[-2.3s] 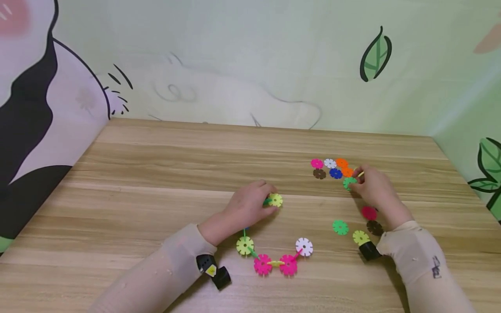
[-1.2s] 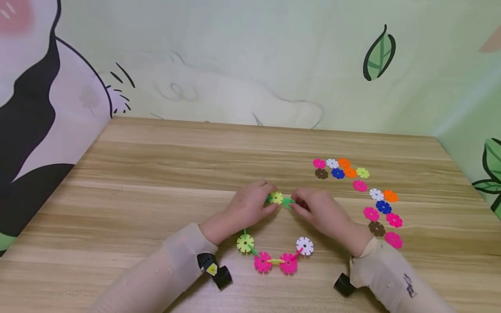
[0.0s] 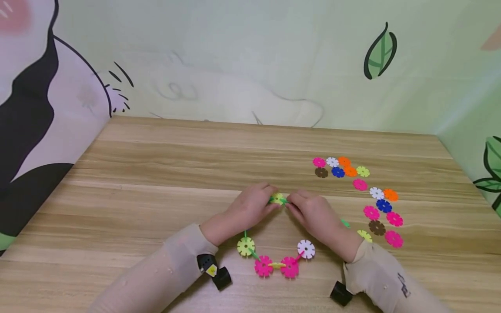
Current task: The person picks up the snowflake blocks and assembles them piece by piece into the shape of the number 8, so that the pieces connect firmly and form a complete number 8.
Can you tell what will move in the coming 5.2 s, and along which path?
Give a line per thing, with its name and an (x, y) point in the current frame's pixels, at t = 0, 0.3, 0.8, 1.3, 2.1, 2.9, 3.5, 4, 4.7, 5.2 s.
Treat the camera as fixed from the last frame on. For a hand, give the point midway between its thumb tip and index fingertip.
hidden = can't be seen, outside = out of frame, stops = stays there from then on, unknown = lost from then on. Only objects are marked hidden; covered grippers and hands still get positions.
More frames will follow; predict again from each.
curved chain of linked snowflake blocks: (271, 240) (272, 240) (281, 241) (288, 242) (288, 242) (287, 242) (288, 241) stops
brown snowflake block: (322, 172) (322, 172) (322, 172) (322, 172) (322, 172) (324, 169) (303, 198) (297, 204) stops
left hand: (274, 195) (274, 195) (273, 195) (278, 198) (279, 201) (279, 201) (278, 200) (278, 199) (283, 202) (285, 198)
right hand: (281, 200) (280, 199) (282, 198) (282, 197) (316, 171) (318, 167) (297, 192) (290, 198) (288, 197) (286, 189)

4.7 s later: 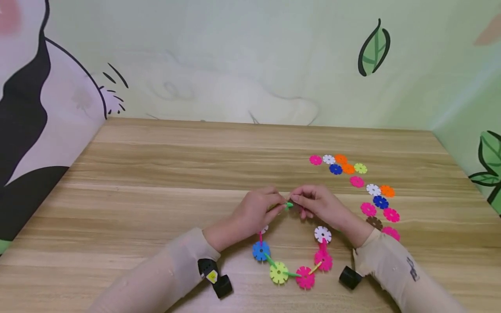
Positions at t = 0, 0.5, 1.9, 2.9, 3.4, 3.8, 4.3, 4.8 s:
curved chain of linked snowflake blocks: (290, 243) (289, 242) (281, 238) stops
green snowflake block: (289, 205) (281, 202) (271, 202) (270, 203) (270, 202) (271, 200) stops
brown snowflake block: (295, 204) (292, 203) (278, 198) (279, 201) (279, 201) (279, 198) stops
pink snowflake block: (357, 181) (357, 181) (356, 181) (324, 178) (297, 195) (291, 201) stops
right hand: (285, 196) (283, 188) (345, 180) (317, 178) (292, 194) (286, 199) stops

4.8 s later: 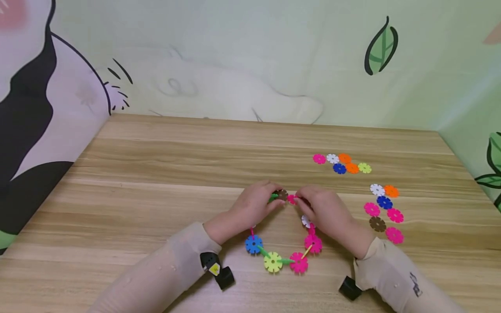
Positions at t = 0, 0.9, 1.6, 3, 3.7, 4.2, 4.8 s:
green snowflake block: (274, 197) (274, 198) (275, 198) hidden hidden hidden (258, 204)
brown snowflake block: (281, 195) (282, 195) (280, 195) (271, 196) (267, 193) (266, 193) (267, 198)
pink snowflake block: (292, 199) (290, 198) (288, 198) (283, 201) (277, 196) stops
orange snowflake block: (391, 191) (391, 191) (391, 191) (391, 191) (391, 191) (390, 190) (394, 179)
right hand: (289, 197) (288, 197) (285, 197) (288, 193) (370, 176) (381, 190) (380, 180)

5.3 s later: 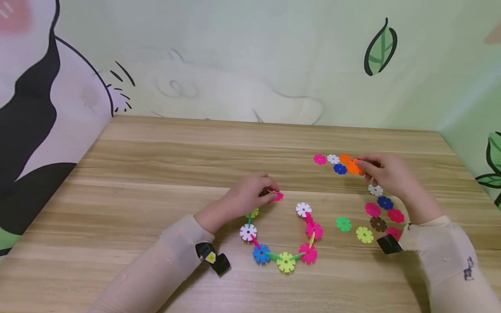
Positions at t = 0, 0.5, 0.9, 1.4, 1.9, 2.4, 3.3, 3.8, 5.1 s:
pink snowflake block: (278, 197) (279, 196) (278, 197) (278, 196) (280, 194) (278, 190) (267, 195) stops
orange snowflake block: (355, 166) (310, 176) (291, 193) (289, 194) (288, 193) (286, 190) (275, 194) stops
right hand: (344, 163) (303, 173) (286, 186) (283, 187) (281, 185) (280, 181) (296, 173) (339, 163) (343, 166)

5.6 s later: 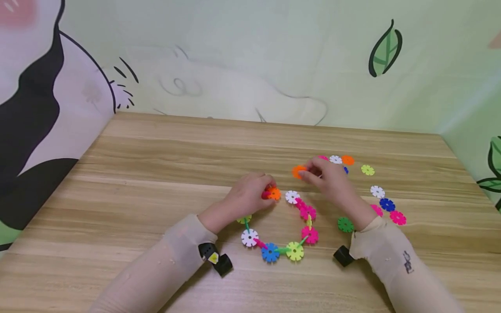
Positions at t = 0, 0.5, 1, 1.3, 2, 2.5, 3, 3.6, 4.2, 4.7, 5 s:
orange snowflake block: (274, 194) (274, 194) (271, 192) (270, 189) (272, 188) (273, 188) (269, 187) (266, 189) stops
orange snowflake block: (300, 172) (284, 186) (284, 191) (281, 192) (280, 190) (279, 189) (279, 189) (274, 191) stops
right hand: (296, 173) (281, 187) (280, 191) (278, 190) (278, 189) (275, 189) (278, 198) (279, 195) stops

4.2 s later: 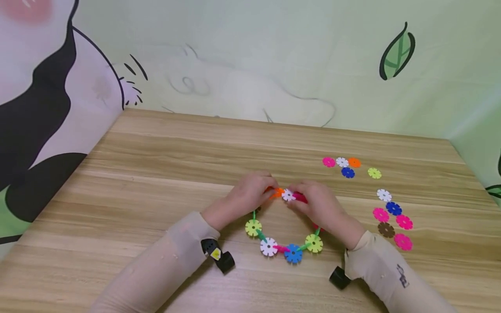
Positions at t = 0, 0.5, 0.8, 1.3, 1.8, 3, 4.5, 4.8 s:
right hand: (282, 193) (282, 192) (283, 193) (284, 191) (284, 192) (282, 192) (297, 188) (290, 186)

